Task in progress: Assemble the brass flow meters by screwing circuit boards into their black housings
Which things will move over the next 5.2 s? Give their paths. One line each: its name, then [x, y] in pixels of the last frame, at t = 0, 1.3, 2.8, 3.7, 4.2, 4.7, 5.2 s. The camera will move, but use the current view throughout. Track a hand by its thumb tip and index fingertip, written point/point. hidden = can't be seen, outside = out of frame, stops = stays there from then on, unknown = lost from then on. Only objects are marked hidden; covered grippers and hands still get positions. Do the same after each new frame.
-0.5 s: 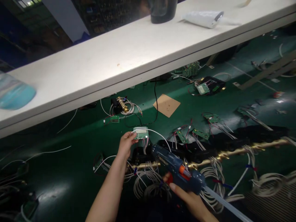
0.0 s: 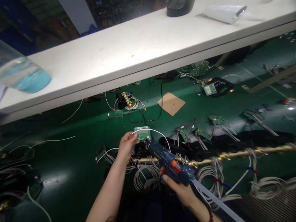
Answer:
blue hot glue gun: [172, 165] [175, 164] outside [266, 180] [225, 176] [225, 178] [222, 178]
green circuit board with display: [183, 134] [183, 134] [183, 134] [176, 127] [176, 139] [174, 139] [173, 138]
left hand: [140, 134]/[136, 135] [137, 134]/[133, 136] [162, 125]/[161, 125] [179, 124]/[173, 128] [180, 140]/[172, 139] [176, 139]/[170, 139] [174, 138]/[170, 140]
right hand: [164, 174]/[160, 173] [166, 173]/[163, 172] outside/[243, 205] [265, 193]/[238, 183] [223, 190]/[208, 183] [224, 191]/[208, 184] [223, 194]/[207, 185]

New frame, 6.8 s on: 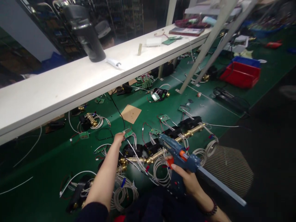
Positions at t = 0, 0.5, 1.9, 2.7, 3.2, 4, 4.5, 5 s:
blue hot glue gun: [180, 155] [202, 135] [177, 145] [180, 142] [180, 143] [206, 138] [220, 138] [209, 133]
green circuit board with display: [155, 132] hidden [147, 131] [148, 131] [148, 131] [148, 128] stops
green circuit board with display: [164, 118] [164, 118] [164, 118] [164, 118] [164, 118] [164, 118] [167, 117] [171, 116]
left hand: [125, 130]/[125, 131] [162, 129]/[159, 128] [149, 130]/[146, 132] [150, 131]/[146, 132] [149, 131]/[146, 132] [148, 122]/[145, 121] [171, 116]/[166, 114] [174, 118]/[170, 115]
right hand: [172, 164]/[167, 160] [195, 139]/[189, 139] [176, 150]/[173, 155] [178, 148]/[174, 151] [179, 149]/[175, 153] [201, 141]/[194, 142] [212, 141]/[205, 140] [206, 137]/[198, 138]

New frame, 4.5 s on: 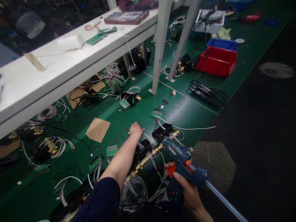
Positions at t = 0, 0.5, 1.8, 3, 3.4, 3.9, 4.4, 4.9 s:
blue hot glue gun: [184, 164] [170, 161] [169, 155] [171, 152] [179, 146] [192, 147] [183, 136] [181, 134]
green circuit board with display: [137, 131] [139, 131] [141, 133] [142, 133] [136, 132] [134, 131] [133, 131] [131, 130]
left hand: [143, 126]/[138, 124] [140, 135]/[137, 130] [144, 139]/[140, 134] [145, 140]/[140, 134] [137, 131]/[135, 131] [157, 111]/[153, 109] [159, 108]/[154, 109] [160, 109]/[155, 110]
right hand: [174, 171]/[169, 166] [164, 171]/[159, 167] [163, 161]/[160, 160] [165, 157]/[162, 158] [171, 152]/[167, 149] [183, 152]/[178, 148] [176, 140]/[172, 137] [175, 137]/[171, 137]

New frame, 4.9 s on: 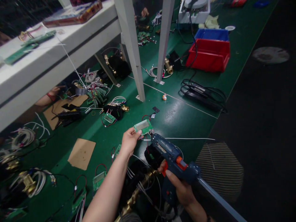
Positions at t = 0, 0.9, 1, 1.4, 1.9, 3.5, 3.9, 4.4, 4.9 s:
blue hot glue gun: [175, 163] [178, 161] [180, 161] [180, 162] [191, 163] hidden [71, 174] [79, 160] [82, 159]
green circuit board with display: [143, 128] [143, 128] [143, 128] [142, 128] [139, 135] stops
left hand: [145, 131]/[142, 128] [144, 132]/[141, 129] [144, 132]/[141, 129] [144, 132]/[141, 130] [121, 135]/[120, 137] [116, 159]/[114, 156] unknown
right hand: [167, 170]/[162, 166] [168, 170]/[164, 166] [169, 170]/[165, 165] [169, 170]/[165, 167] [177, 171]/[173, 165] unknown

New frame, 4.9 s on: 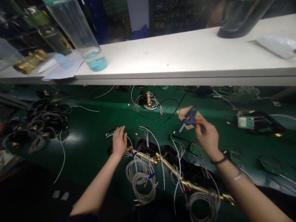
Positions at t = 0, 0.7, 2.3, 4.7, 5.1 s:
brass flow meter with black housing: [121, 150] [113, 154] hidden [62, 134] [61, 130]
brass flow meter with black housing: [147, 152] [134, 161] hidden [83, 137] [80, 135]
brass flow meter with black housing: [172, 163] [172, 163] [172, 163] [172, 163] [108, 137]
left hand: [126, 133]/[125, 126] [112, 156]/[113, 144] [177, 179]/[186, 174] [74, 162]/[70, 154] [79, 146]/[75, 134]
right hand: [189, 126]/[188, 125] [139, 163]/[142, 160] outside [100, 160]/[103, 154] [84, 142]/[86, 134]

